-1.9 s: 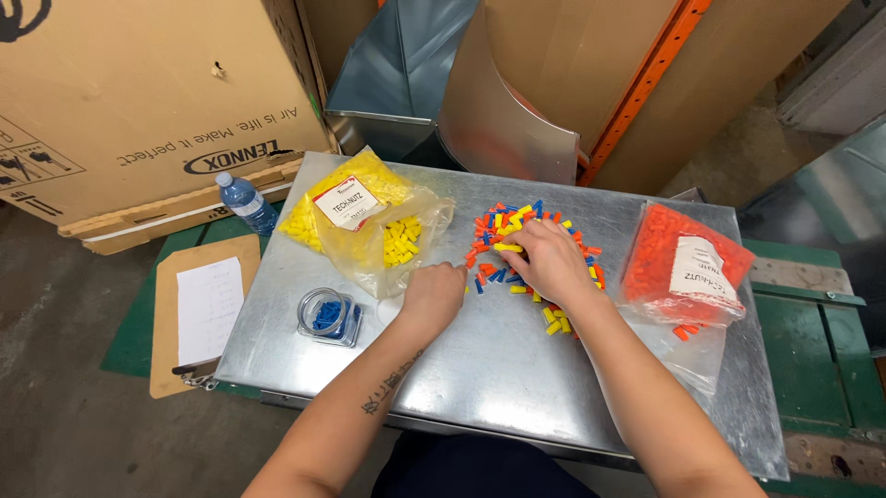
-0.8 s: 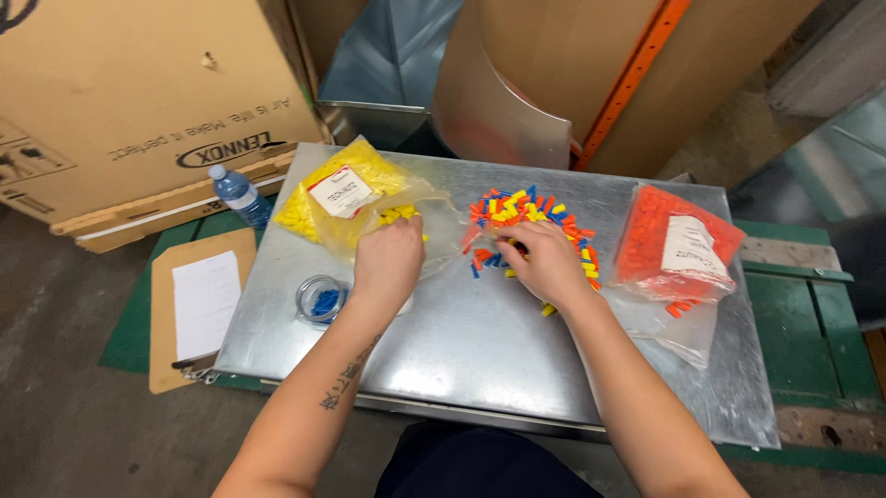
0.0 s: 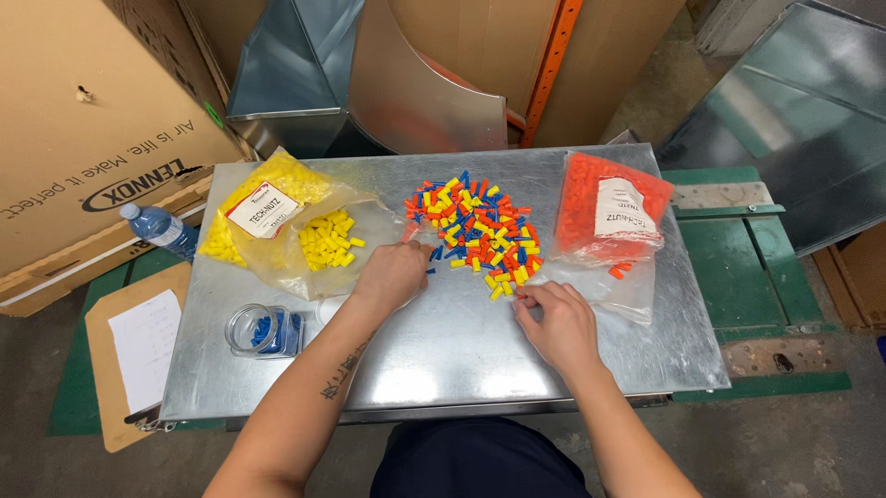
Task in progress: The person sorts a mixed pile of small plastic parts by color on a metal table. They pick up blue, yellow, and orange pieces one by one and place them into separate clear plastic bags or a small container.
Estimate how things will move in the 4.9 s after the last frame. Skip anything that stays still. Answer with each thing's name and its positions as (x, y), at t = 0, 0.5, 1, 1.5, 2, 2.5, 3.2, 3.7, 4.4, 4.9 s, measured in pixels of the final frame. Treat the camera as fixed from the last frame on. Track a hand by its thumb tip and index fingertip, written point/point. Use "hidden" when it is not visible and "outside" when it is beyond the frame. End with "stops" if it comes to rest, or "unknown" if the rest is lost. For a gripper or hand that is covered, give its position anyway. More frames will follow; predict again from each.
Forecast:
yellow wire nut: hidden (493, 288) (506, 326) (571, 363) (473, 279) hidden hidden hidden hidden hidden
yellow wire nut: hidden hidden hidden hidden hidden hidden (498, 271) (538, 298) (542, 312) (486, 289)
left hand: (420, 276)/(419, 264) (364, 247)/(359, 244) (532, 289)/(525, 277) (583, 286)/(572, 280) (459, 277)/(451, 270) (441, 315)/(427, 310) (447, 284)/(455, 270) (482, 294)/(483, 280) (364, 260)/(358, 243) (446, 296)/(443, 288)
right hand: (517, 304)/(519, 296) (506, 292)/(511, 285) (505, 331)/(519, 333) (578, 370)/(576, 366) (474, 285)/(481, 280) (395, 253)/(380, 230) (500, 281)/(499, 270) (536, 306)/(541, 295) (544, 320)/(551, 311) (488, 297)/(499, 295)

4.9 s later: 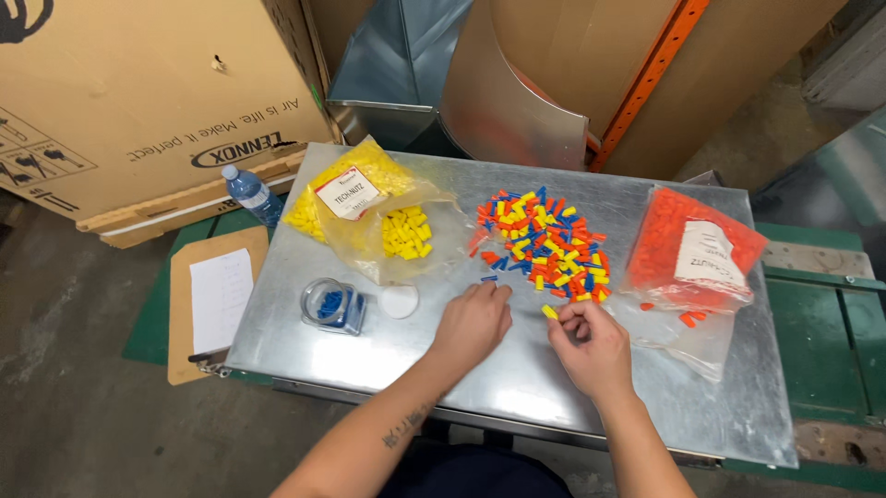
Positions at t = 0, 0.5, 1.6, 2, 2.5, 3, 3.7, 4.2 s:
orange wire nut: hidden hidden hidden (475, 254) (614, 315) hidden hidden hidden
left hand: (504, 310)/(503, 302) (470, 368)/(476, 357) (470, 254)/(462, 245) (472, 260)/(467, 248) (617, 324)/(609, 313) (654, 309)/(647, 301) (525, 300)/(525, 287) (552, 319)/(542, 311)
right hand: (550, 321)/(562, 321) (429, 257)/(428, 245) (484, 269)/(487, 263) (506, 279)/(512, 272) (673, 322)/(683, 318) (681, 344)/(690, 334) (572, 307)/(571, 298) (565, 300)/(568, 292)

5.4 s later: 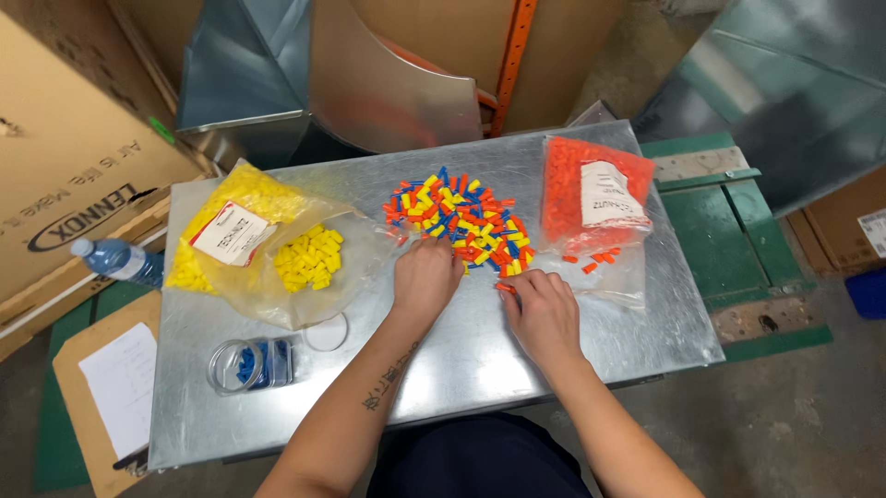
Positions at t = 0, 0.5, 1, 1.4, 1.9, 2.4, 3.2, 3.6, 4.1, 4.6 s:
orange wire nut: (503, 288) (490, 308) (490, 308) (490, 308) (490, 308) (493, 313) hidden hidden hidden hidden
orange wire nut: hidden (459, 295) (472, 321) (519, 332) hidden hidden hidden hidden hidden hidden
left hand: (457, 262)/(445, 260) (460, 301)/(453, 302) (474, 328)/(469, 329) (517, 338)/(519, 337) (544, 330)/(539, 329) (489, 321)/(483, 319) (488, 320)/(492, 318) (473, 329)/(477, 331) (453, 327)/(458, 328) (458, 326)/(463, 327)
right hand: (505, 293)/(506, 286) (529, 297)/(527, 297) (585, 270)/(579, 267) (524, 337)/(516, 329) (545, 329)/(543, 326) (552, 300)/(547, 285) (579, 263)/(582, 255) (523, 267)/(523, 260) (525, 256)/(528, 254) (588, 263)/(599, 270)

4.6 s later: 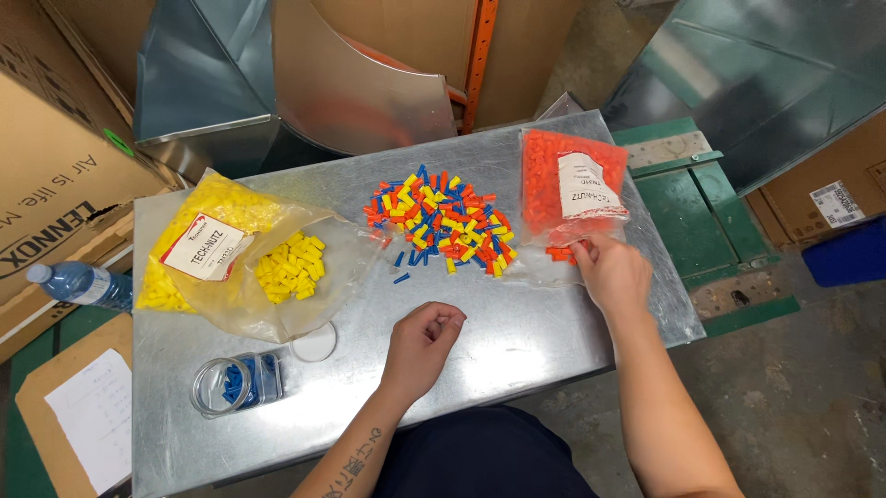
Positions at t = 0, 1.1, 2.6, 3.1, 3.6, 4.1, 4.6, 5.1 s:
left hand: (456, 323)/(462, 323) (419, 300)/(413, 284) (277, 392)/(281, 385) (405, 306)/(396, 298) (399, 260)/(383, 251) (258, 343)/(245, 345) (312, 400)/(317, 417) (431, 296)/(420, 286)
right hand: (577, 251)/(588, 257) (528, 274)/(533, 267) (427, 281)/(423, 270) (239, 373)/(241, 367) (448, 265)/(442, 257) (421, 264)/(421, 258) (217, 370)/(220, 361) (395, 275)/(391, 269)

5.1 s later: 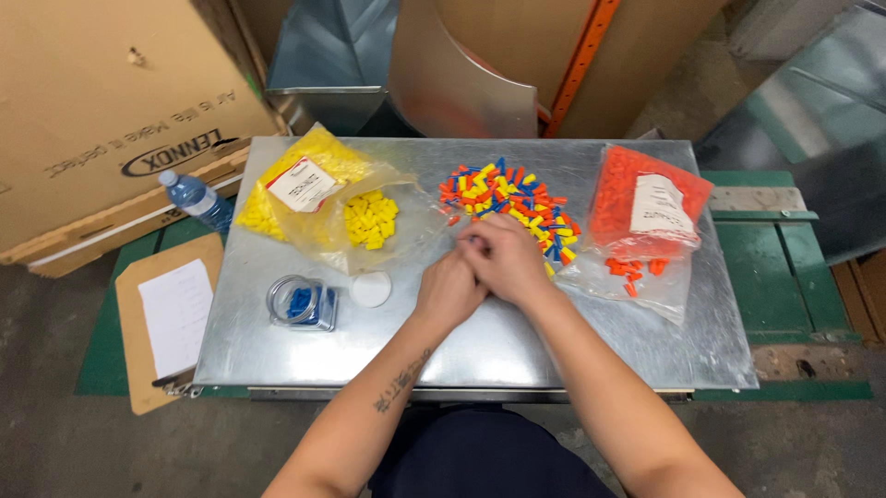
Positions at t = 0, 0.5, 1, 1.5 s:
yellow wire nut: hidden (547, 268) (541, 269) (472, 294)
left hand: (490, 276)/(481, 266) (493, 255)/(487, 246) (411, 258)/(411, 243) (465, 294)/(459, 283)
right hand: (463, 246)/(461, 240) (547, 279)/(556, 273) (540, 279)/(546, 270) (464, 304)/(459, 288)

